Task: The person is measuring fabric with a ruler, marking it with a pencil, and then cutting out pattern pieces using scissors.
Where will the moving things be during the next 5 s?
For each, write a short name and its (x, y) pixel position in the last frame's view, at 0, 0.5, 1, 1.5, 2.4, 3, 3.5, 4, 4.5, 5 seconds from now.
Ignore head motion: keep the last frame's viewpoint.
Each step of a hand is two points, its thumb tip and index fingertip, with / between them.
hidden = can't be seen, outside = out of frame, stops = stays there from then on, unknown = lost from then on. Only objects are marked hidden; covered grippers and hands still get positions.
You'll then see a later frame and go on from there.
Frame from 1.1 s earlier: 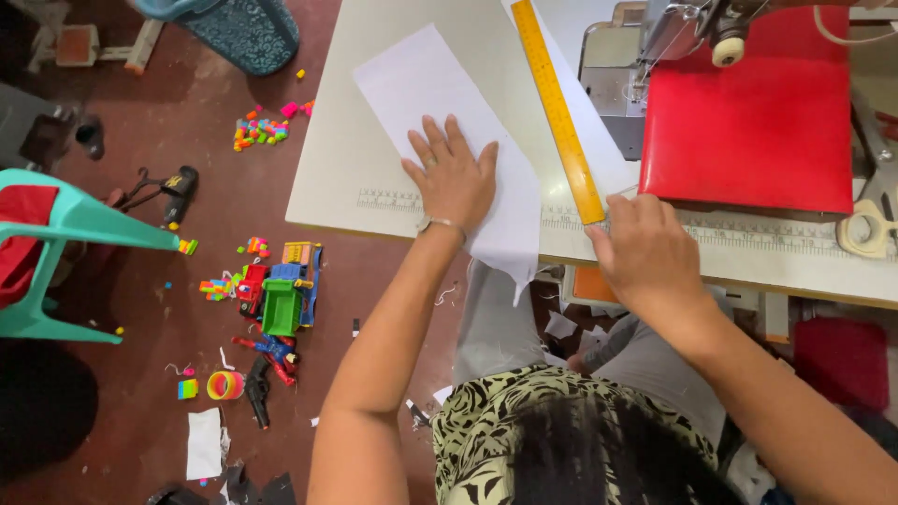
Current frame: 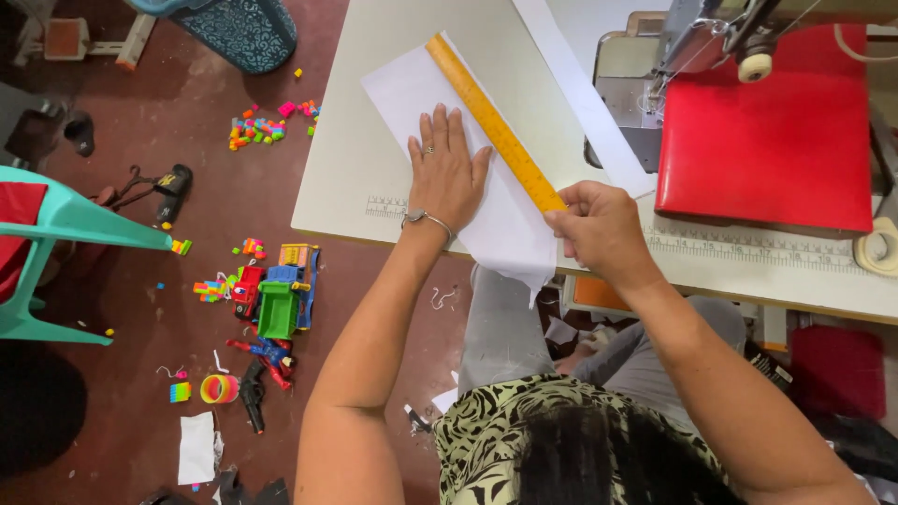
yellow ruler: (497, 128) (493, 130) (502, 128) (506, 125) (535, 103) stops
wide white fabric piece: (463, 157) (463, 157) (463, 157) (463, 157) (425, 167) (448, 188) (435, 192) stops
scissors with cream handles: (885, 210) (885, 210) (885, 210) (885, 210) (885, 210) (885, 210) (885, 210) outside (626, 290) (515, 223)
left hand: (487, 146)/(457, 115) (502, 153)/(471, 115) (510, 158)/(476, 109) (519, 163)/(476, 107) (485, 171)/(476, 128) (525, 174)/(475, 130) (534, 176)/(485, 134) (523, 172)/(480, 138) (522, 176)/(487, 135) (525, 176)/(488, 136)
right hand: (554, 214)/(554, 204) (549, 221)/(562, 195) (559, 230)/(564, 209) (556, 227)/(566, 210) (568, 248)/(592, 228) (694, 154)/(695, 125) unknown

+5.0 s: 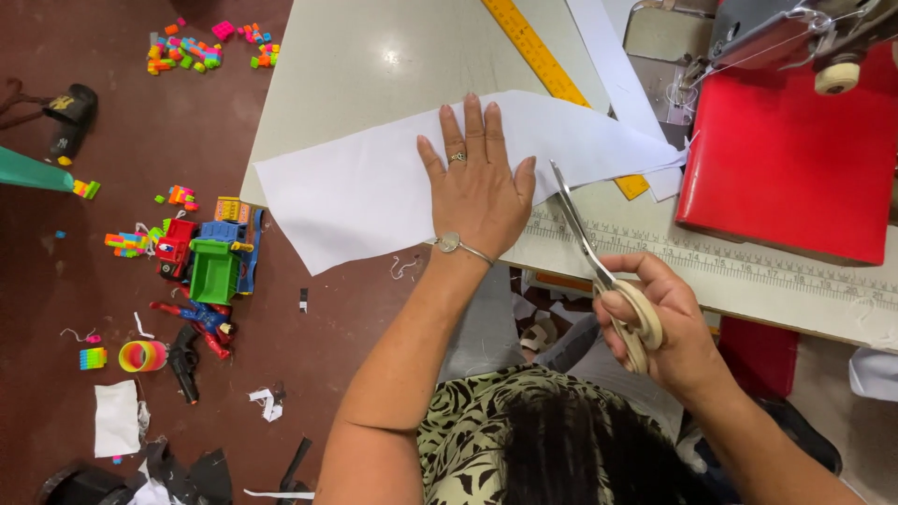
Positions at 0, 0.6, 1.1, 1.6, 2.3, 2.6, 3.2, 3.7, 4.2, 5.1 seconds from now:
scissors with cream handles: (603, 274) (618, 264) (617, 248) (614, 241) (600, 204) (602, 215) (585, 184) (582, 175) (615, 170) outside
pointed white fabric scrap: hidden hidden hidden hidden hidden hidden hidden (606, 139) (606, 139) (658, 174)
left hand: (529, 160)/(491, 106) (535, 161)/(490, 105) (534, 161)/(495, 110) (534, 160)/(496, 111) (534, 158)/(497, 110) (533, 160)/(497, 110) (531, 162)/(499, 110) (532, 164)/(498, 110) (539, 163)/(506, 107) (630, 164)/(621, 186)
right hand: (606, 298)/(599, 270) (599, 301)/(596, 269) (584, 272)/(586, 245) (576, 272)/(582, 241) (568, 227)/(569, 207) (569, 246)/(573, 220) (555, 203)/(556, 184) (558, 196)/(556, 178) (561, 205)/(565, 173) (878, 287)/outside

